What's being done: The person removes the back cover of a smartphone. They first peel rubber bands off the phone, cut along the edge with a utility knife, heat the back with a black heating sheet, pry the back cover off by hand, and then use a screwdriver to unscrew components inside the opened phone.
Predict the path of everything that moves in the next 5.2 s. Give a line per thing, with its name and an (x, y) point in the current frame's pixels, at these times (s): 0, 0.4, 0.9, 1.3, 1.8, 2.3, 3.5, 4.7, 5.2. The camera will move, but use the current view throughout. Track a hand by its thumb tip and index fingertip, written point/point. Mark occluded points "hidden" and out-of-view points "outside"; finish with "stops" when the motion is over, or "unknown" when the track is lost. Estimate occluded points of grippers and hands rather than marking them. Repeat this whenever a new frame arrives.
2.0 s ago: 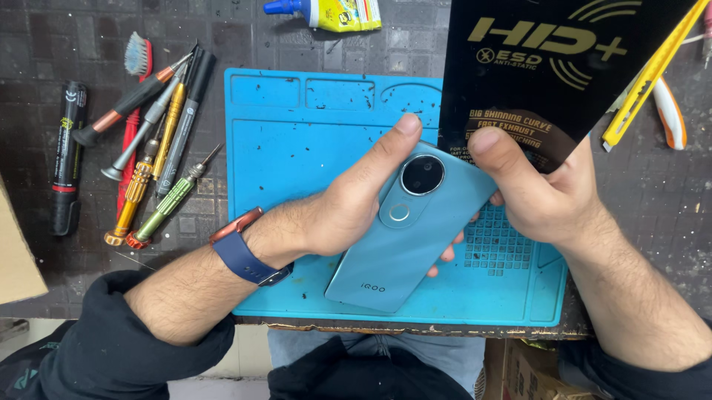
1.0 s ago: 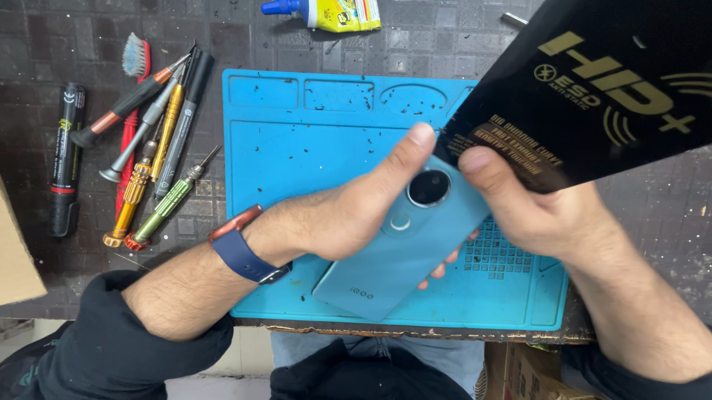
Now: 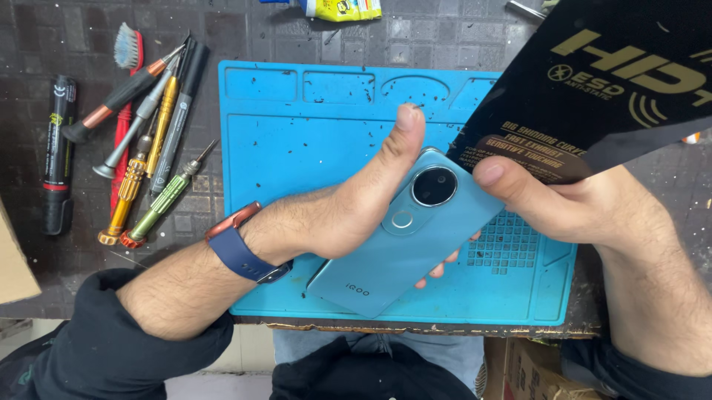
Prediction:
black plastic sheet with gold lettering: (590, 84) (571, 72) (581, 46) (587, 36) (677, 10) stops
light blue phone back cover: (404, 236) (405, 235) (382, 168) (384, 179) (389, 179) (391, 178) (347, 209) (393, 205) (376, 183)
smartphone body: (404, 236) (405, 235) (377, 161) (378, 170) (382, 170) (384, 169) (393, 166) (446, 170) (434, 173)
left hand: (398, 103)/(462, 233) (410, 108)/(461, 221) (284, 58)/(429, 118) (277, 66)/(434, 139) (301, 67)/(434, 142) (306, 60)/(432, 119) (297, 59)/(445, 117) (362, 78)/(450, 109) (392, 192)/(428, 90)
right hand: (481, 173)/(480, 164) (466, 157)/(466, 140) (511, 111)/(508, 100) (560, 116)/(555, 118) (473, 159)/(484, 126) (457, 166)/(456, 143) (411, 274)/(372, 273) (433, 232)/(405, 238) (436, 220)/(412, 225)

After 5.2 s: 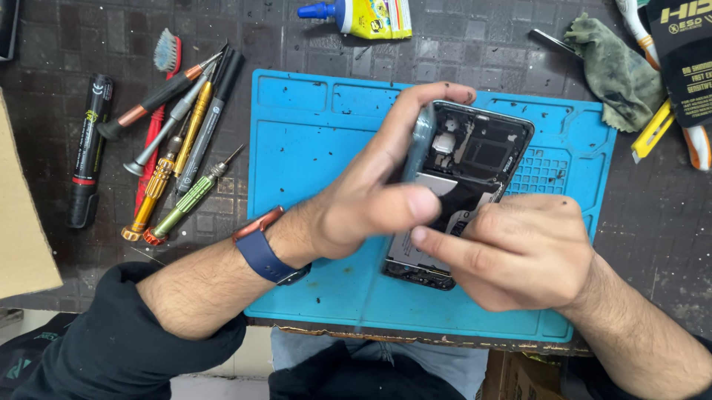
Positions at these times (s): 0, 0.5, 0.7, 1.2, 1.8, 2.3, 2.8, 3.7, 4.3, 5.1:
light blue phone back cover: (398, 194) (379, 185) (381, 182) (398, 172) (400, 162) (402, 164) (398, 161) (396, 161) (395, 162) (399, 170)
smartphone body: (458, 189) (460, 178) (465, 179) (487, 169) (490, 170) (494, 172) (495, 171) (495, 174) (496, 174) (483, 189)
left hand: (422, 205)/(452, 108) (346, 119)/(427, 130) (344, 112)/(416, 130) (387, 131)/(433, 107) (383, 79)/(392, 106) (373, 79)/(387, 106) (371, 73)/(388, 102) (364, 78)/(383, 98) (367, 78)/(377, 111) (374, 88)/(396, 116)
right hand: (452, 233)/(430, 237) (527, 133)/(544, 109) (522, 144)/(551, 102) (551, 115)/(546, 89) (560, 114)/(547, 95) (564, 121)/(553, 99) (567, 119)/(556, 100) (567, 124)/(555, 99) (568, 124)/(558, 101) (479, 161)/(506, 86)

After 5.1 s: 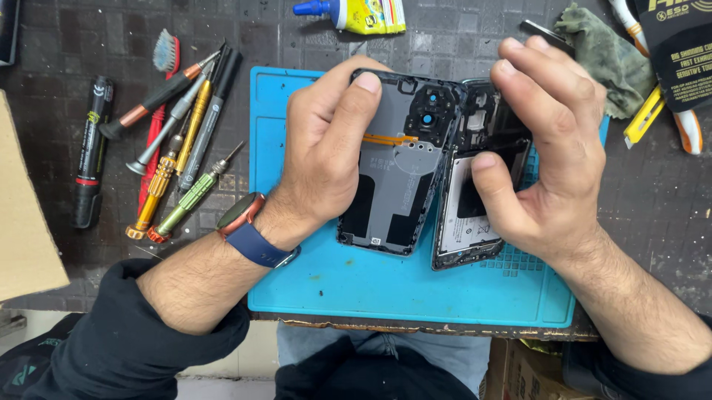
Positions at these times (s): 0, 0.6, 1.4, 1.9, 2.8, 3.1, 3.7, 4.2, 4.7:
light blue phone back cover: (397, 162) (396, 161) (403, 166) (394, 154) (393, 151) (396, 154) (396, 156) (395, 153) (377, 101)
smartphone body: (481, 178) (481, 176) (494, 185) (497, 188) (507, 198) (510, 207) (506, 207) (493, 211) (493, 211)
left hand: (371, 82)/(393, 110) (372, 79)/(383, 104) (402, 87)/(401, 92) (381, 73)/(390, 78) (378, 71)/(389, 83) (382, 75)/(391, 93) (380, 74)/(389, 95) (376, 73)/(388, 95) (296, 9)/(313, 59)
right hand: (475, 151)/(499, 76) (512, 138)/(505, 83) (524, 141)/(547, 101) (548, 128)/(563, 102) (526, 112)/(528, 103) (526, 115)/(531, 105) (525, 103)/(548, 99) (591, 89)/(596, 97) (557, 83)/(576, 132)

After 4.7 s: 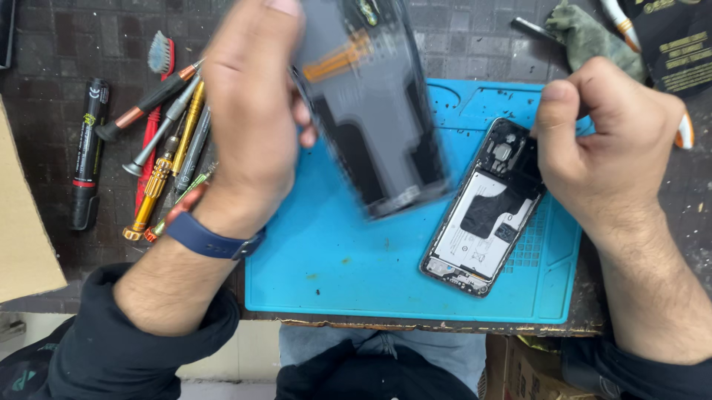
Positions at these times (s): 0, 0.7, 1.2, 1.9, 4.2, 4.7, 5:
smartphone body: (487, 208) (487, 208) (487, 208) (487, 208) (434, 191) stops
left hand: (288, 9)/(306, 59) outside (325, 23)/(308, 39) (413, 151)/(404, 136) (392, 236)/(427, 162) (398, 235)/(424, 165) (400, 229)/(421, 164)
right hand: (549, 80)/(569, 128) (552, 71)/(571, 94) (618, 69)/(590, 89) (542, 110)/(555, 97) (682, 23)/(674, 35) (682, 30)/(690, 35) (685, 40)/(703, 41)

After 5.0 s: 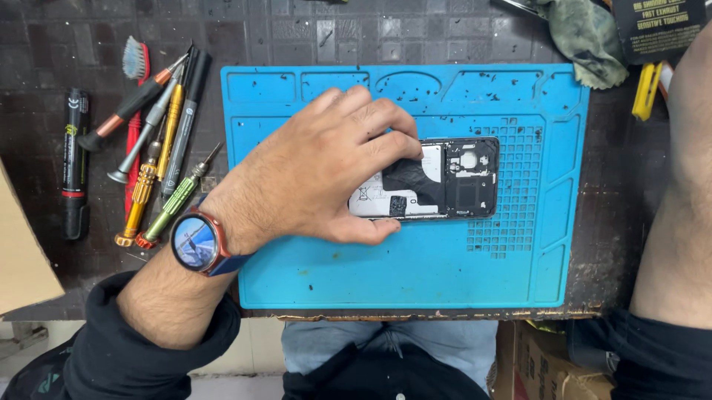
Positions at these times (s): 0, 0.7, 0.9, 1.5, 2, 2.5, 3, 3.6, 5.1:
red precision screwdriver: hidden hidden hidden (554, 104) (524, 115) (525, 116) (520, 121) (513, 125) (507, 123)
left hand: (389, 221)/(406, 153) (391, 214)/(414, 145) (390, 213)/(409, 149) (386, 223)/(409, 163) (387, 223)/(409, 169) stops
right hand: (680, 5)/(700, 5) (641, 22)/(683, 8) (620, 27)/(673, 2) (518, 116)/(601, 59) (497, 118)/(595, 81) (490, 121)/(585, 69) (486, 127)/(583, 84) (485, 139)/(583, 108) (494, 127)/(558, 99)

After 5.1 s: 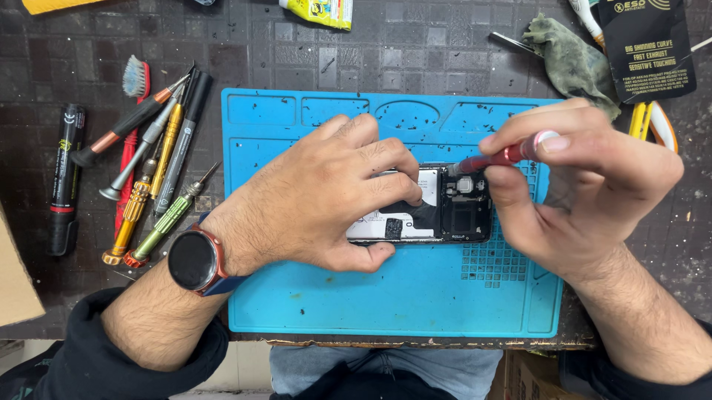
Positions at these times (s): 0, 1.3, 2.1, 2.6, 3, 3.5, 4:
red precision screwdriver: (503, 157) (488, 171) (499, 160) (500, 160) (503, 155) (505, 171) (504, 157)
left hand: (380, 250)/(404, 200) (380, 249)/(389, 210) stops
right hand: (490, 159)/(554, 137) (491, 170)/(529, 150) (507, 160)/(565, 130) (487, 180)/(553, 144) (500, 172)/(563, 135) (494, 172)/(560, 144) (504, 158)/(579, 123)

